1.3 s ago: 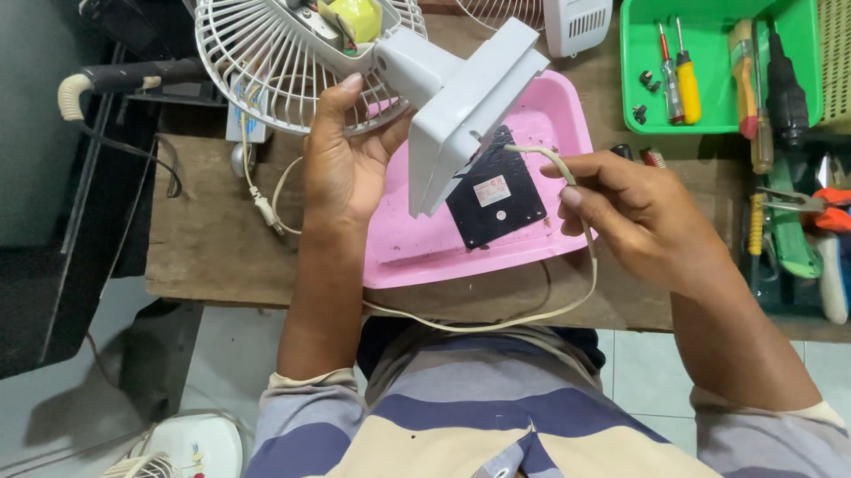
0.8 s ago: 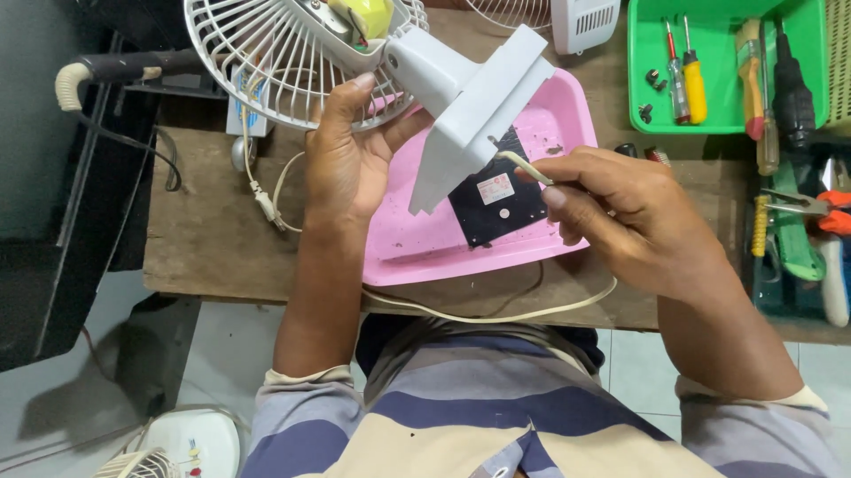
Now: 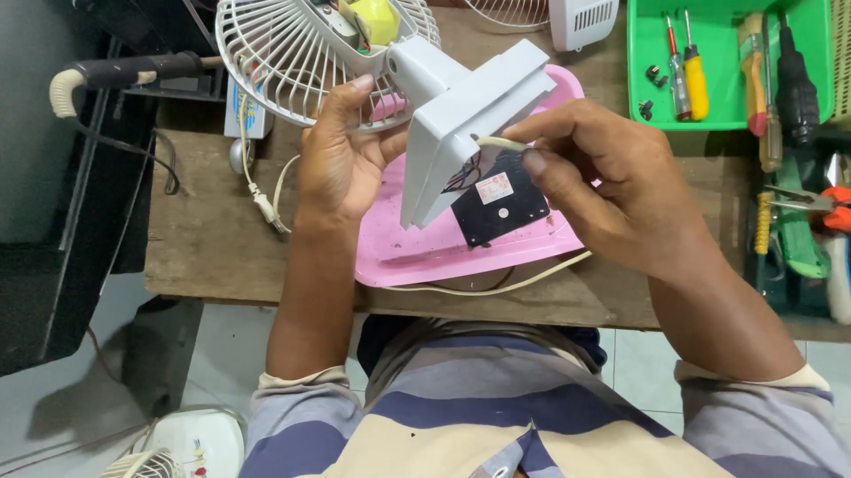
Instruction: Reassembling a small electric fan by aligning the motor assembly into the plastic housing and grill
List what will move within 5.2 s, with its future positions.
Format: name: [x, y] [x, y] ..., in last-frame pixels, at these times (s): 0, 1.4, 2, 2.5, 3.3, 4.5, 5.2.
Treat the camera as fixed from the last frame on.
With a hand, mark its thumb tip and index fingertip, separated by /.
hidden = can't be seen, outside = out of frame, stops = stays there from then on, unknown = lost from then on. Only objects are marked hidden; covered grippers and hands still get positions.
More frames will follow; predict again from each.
small white electric fan: [415, 69] [428, 93] [437, 99] [436, 105] [439, 105] [427, 116] [425, 125]
cream power cord with plug: [512, 287] [508, 278] [504, 276] [500, 273] [500, 273] [495, 273] [534, 252]
left hand: [368, 84]/[375, 74] [375, 89]/[388, 87] [381, 96]/[399, 88] [390, 102]/[405, 91] [391, 101]/[407, 89] [391, 100]/[404, 100] [322, 143]/[409, 124]
right hand: [534, 157]/[515, 140] [499, 143]/[509, 129] [498, 140]/[495, 102] [482, 133]/[471, 112] [479, 132]/[473, 117] [474, 130]/[444, 103] [526, 85]/[486, 53]

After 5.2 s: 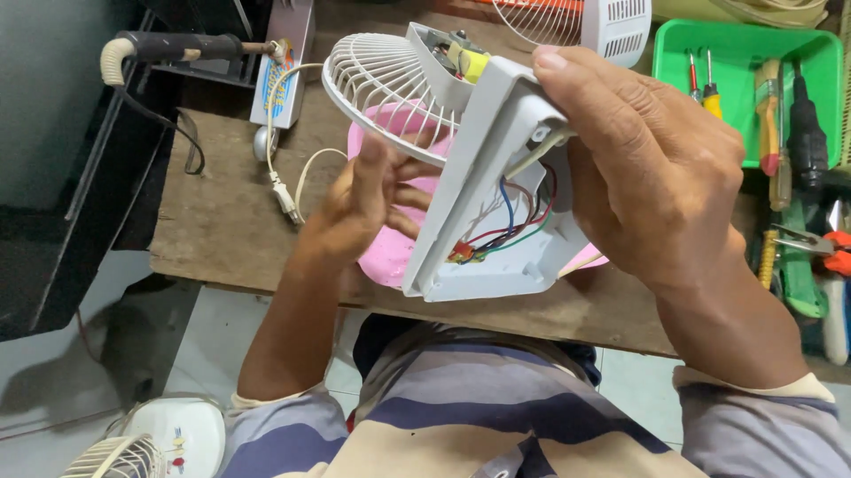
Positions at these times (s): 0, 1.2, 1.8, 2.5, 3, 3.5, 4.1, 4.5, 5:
cream power cord with plug: [574, 266] [520, 300] [503, 314] [512, 312] [509, 315] [510, 319] [512, 321] stops
left hand: [364, 141]/[439, 131] [472, 175]/[457, 89] [476, 176]/[458, 90] [488, 190]/[476, 97] [491, 190]/[488, 117] [491, 189]/[486, 113] [490, 188]/[484, 121] [493, 189]/[481, 107] [491, 191]/[484, 121]
right hand: [582, 105]/[550, 70] [499, 183]/[498, 127] [505, 153]/[499, 134] [519, 160]/[514, 151] [524, 168]/[513, 162] [512, 168]/[524, 167] [507, 174]/[524, 177] [520, 167]/[525, 166] [512, 173]/[515, 167]

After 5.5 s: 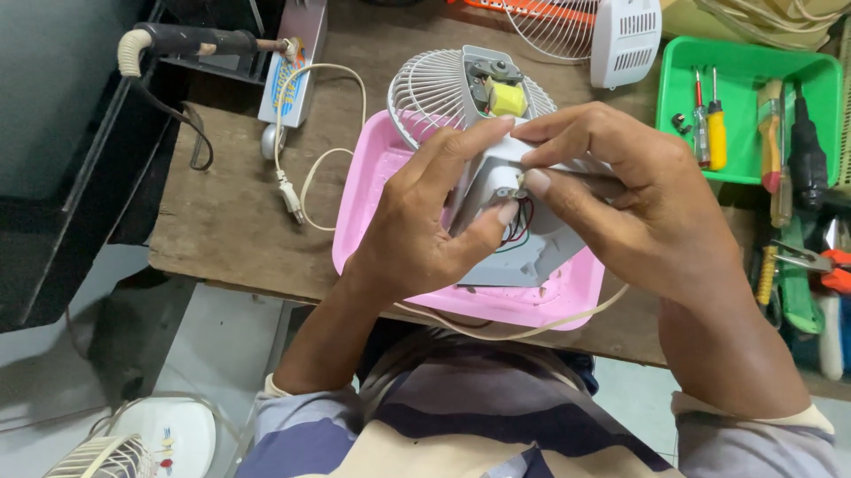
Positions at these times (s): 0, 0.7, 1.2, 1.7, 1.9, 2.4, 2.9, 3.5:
small white electric fan: [505, 149] [506, 152] [510, 150] [517, 151] [520, 151] [524, 168] [520, 166] [545, 156]
cream power cord with plug: [532, 332] [530, 333] [530, 327] [548, 326] [550, 325] [563, 329] stops
left hand: [506, 206]/[505, 124] [516, 192]/[506, 120] [506, 198]/[502, 126] [513, 217]/[505, 136] [505, 216]/[496, 145] [511, 258]/[510, 188] [497, 269]/[496, 208] [521, 273]/[535, 273]
right hand: [531, 181]/[531, 174] [534, 173]/[520, 136] [529, 184]/[507, 128] [605, 173]/[567, 115] [641, 146]/[600, 115] [611, 160]/[563, 148] [585, 122]/[565, 130] [644, 112]/[556, 118]

